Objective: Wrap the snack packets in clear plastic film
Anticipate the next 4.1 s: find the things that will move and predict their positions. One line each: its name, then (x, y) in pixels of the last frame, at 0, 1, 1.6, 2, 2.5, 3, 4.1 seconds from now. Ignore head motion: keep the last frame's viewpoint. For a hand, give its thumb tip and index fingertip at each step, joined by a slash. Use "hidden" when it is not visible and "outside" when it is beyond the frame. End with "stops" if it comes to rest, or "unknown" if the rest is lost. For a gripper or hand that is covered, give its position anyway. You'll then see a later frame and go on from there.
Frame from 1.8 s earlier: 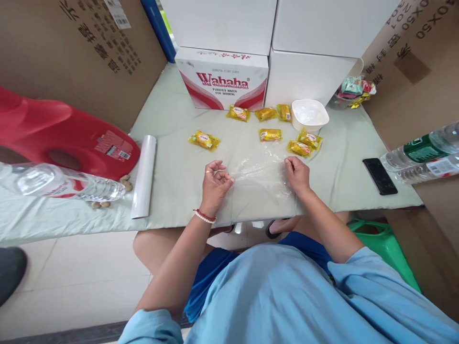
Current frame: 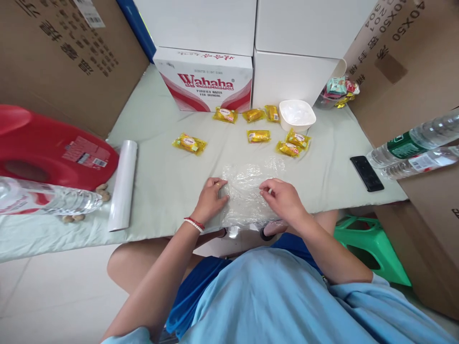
clear plastic film sheet: (251, 193) (247, 188) (253, 186) (252, 185) (241, 184) stops
yellow snack packet: (258, 137) (258, 137) (258, 137) (258, 137) (258, 137) (258, 137) (233, 171)
left hand: (227, 196)/(229, 183) (233, 175)/(228, 163) (228, 169)/(226, 161) (231, 179)/(232, 166) (229, 179)/(224, 167) (223, 179)/(215, 166) (220, 179)/(218, 166)
right hand: (259, 191)/(258, 191) (252, 226)/(249, 208) (228, 217)/(227, 215) (219, 230)/(216, 215) (221, 225)/(216, 216) (278, 177)/(279, 171) (239, 178)/(233, 163)

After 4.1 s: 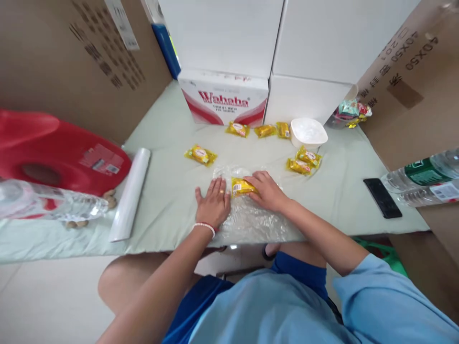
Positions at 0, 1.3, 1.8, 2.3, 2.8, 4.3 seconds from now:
clear plastic film sheet: (247, 205) (243, 199) (242, 187) (247, 187) (228, 198) (242, 200)
yellow snack packet: (243, 185) (246, 199) (246, 199) (250, 197) (240, 200) (241, 199)
left hand: (229, 193)/(227, 179) (220, 252)/(225, 218) (188, 193)/(186, 190) (245, 197)/(247, 191) (216, 199)/(217, 195) (248, 210)/(252, 202)
right hand: (248, 194)/(243, 178) (274, 197)/(271, 199) (262, 169)/(260, 162) (245, 174)/(244, 175) (248, 206)/(237, 208) (254, 193)/(252, 196)

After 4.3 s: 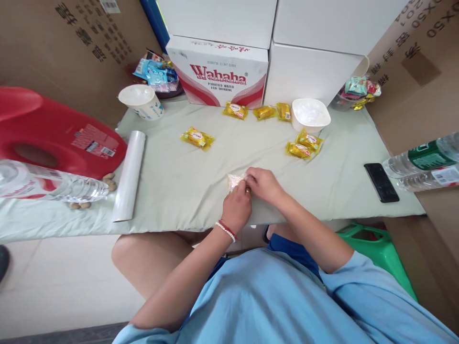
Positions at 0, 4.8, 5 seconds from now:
right hand: (250, 177)/(248, 180) (338, 139)/(335, 137) (321, 185)/(322, 173)

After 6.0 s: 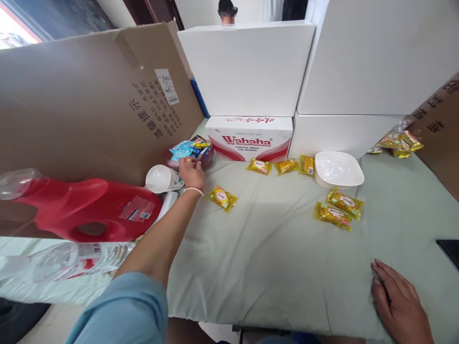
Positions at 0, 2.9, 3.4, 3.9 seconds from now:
pink plastic bowl: (195, 158) (393, 156) (392, 149) (386, 157)
pile of assorted snack packets: (189, 149) (281, 187) stops
right hand: (373, 284)/(369, 265) (376, 161)/(377, 164) (378, 153)/(382, 151) (380, 265)/(371, 246)

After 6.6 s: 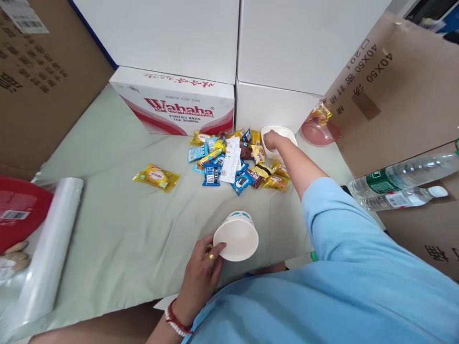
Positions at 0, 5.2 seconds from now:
white paper cup: (237, 236) (319, 128)
left hand: (216, 253)/(226, 244) (134, 257)/(137, 232)
right hand: (259, 144)/(264, 139) (287, 109)/(289, 113)

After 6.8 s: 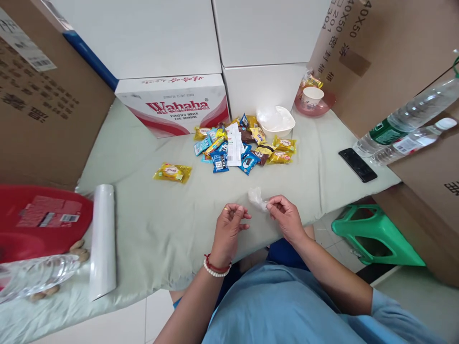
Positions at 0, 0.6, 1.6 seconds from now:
small crumpled clear plastic cover: (257, 199) (242, 203) (241, 209)
left hand: (246, 204)/(242, 209) (237, 205)/(236, 209) (220, 219)/(214, 210)
right hand: (266, 205)/(268, 207) (249, 208)/(253, 210) (253, 199)/(257, 202)

